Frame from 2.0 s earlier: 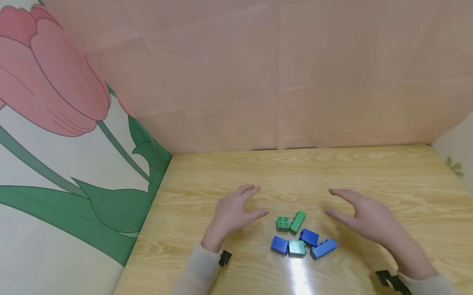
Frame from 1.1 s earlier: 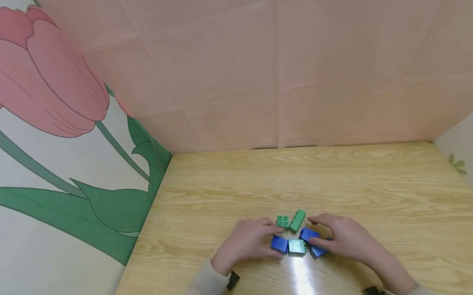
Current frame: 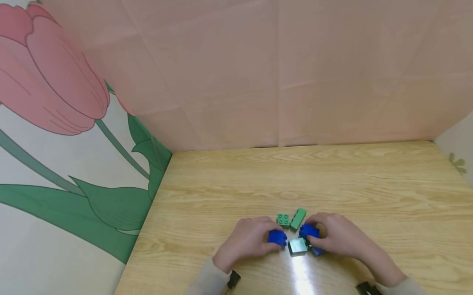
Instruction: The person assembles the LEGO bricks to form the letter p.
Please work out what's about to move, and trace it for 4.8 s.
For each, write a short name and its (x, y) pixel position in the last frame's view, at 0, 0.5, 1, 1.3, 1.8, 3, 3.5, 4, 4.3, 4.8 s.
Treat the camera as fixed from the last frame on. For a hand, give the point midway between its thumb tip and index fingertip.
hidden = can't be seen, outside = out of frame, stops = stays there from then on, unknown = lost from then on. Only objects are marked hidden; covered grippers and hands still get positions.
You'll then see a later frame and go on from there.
dark blue square brick: (277, 238) (276, 236) (275, 237) (275, 238) (275, 238) (273, 201) (280, 194) stops
dark blue square brick: (310, 232) (308, 229) (310, 229) (310, 228) (310, 228) (311, 205) (309, 197) (307, 195) (305, 192) (299, 188)
left hand: (292, 241) (289, 240) (285, 241) (285, 240) (286, 241) (283, 204) (291, 194) stops
right hand: (314, 232) (319, 231) (323, 231) (319, 229) (319, 229) (319, 205) (318, 197) (316, 194) (314, 192) (308, 187)

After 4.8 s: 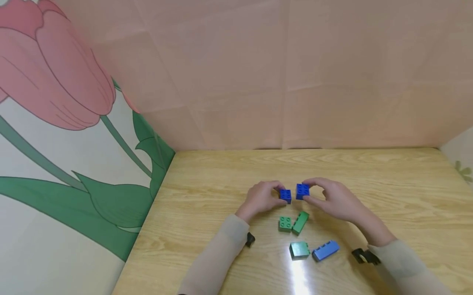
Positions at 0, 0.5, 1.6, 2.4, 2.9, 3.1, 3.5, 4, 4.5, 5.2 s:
dark blue square brick: (302, 191) (294, 189) (287, 190) stops
right hand: (311, 191) (303, 188) (296, 190) (296, 190) (296, 190) (297, 190) (310, 195) (320, 208) (330, 227) (337, 249)

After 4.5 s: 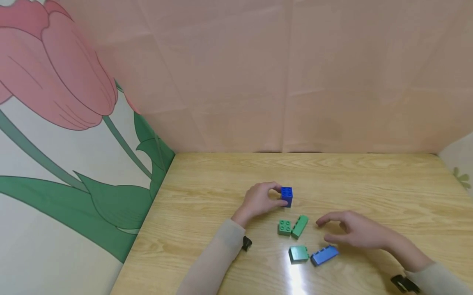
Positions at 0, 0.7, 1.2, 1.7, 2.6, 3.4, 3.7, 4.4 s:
long blue brick: (324, 255) (324, 255) (325, 255) (329, 257) (328, 245) (314, 205) (311, 195) (298, 187)
right hand: (329, 231) (336, 254) (339, 255) (339, 258) (336, 247) (325, 207) (320, 197) (307, 188)

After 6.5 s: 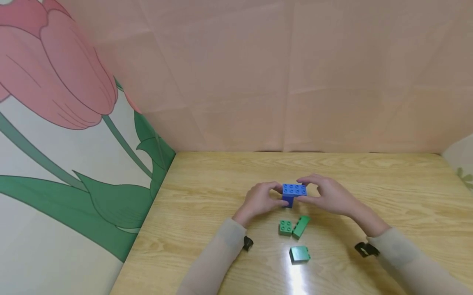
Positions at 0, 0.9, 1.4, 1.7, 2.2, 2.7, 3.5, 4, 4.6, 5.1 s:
green square brick: (299, 255) (299, 255) (299, 255) (299, 255) (299, 258) (301, 254) (301, 256) (301, 256) (303, 247) (300, 227)
right hand: (306, 190) (320, 225) (318, 249) (314, 255) (310, 260) (311, 256) (302, 260) (307, 259) (308, 249) (306, 229)

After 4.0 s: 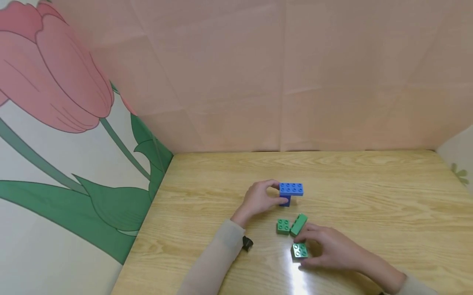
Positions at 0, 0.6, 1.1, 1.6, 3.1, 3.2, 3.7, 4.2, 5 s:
green square brick: (299, 252) (301, 242) (297, 223) (292, 199) (286, 182) stops
right hand: (305, 254) (306, 244) (304, 225) (300, 200) (293, 181) stops

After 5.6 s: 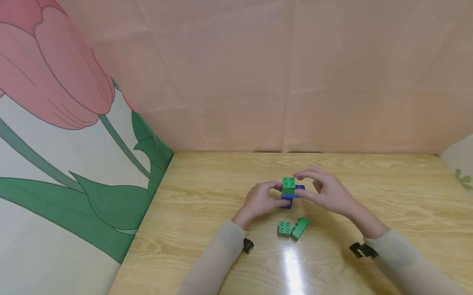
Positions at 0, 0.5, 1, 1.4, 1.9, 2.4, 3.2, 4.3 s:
green square brick: (284, 229) (284, 229) (284, 229) (284, 229) (284, 229) (284, 229) (301, 209) (310, 186)
right hand: (303, 186) (307, 204) (299, 224) (296, 230) (296, 231) (295, 230) (314, 210) (323, 187)

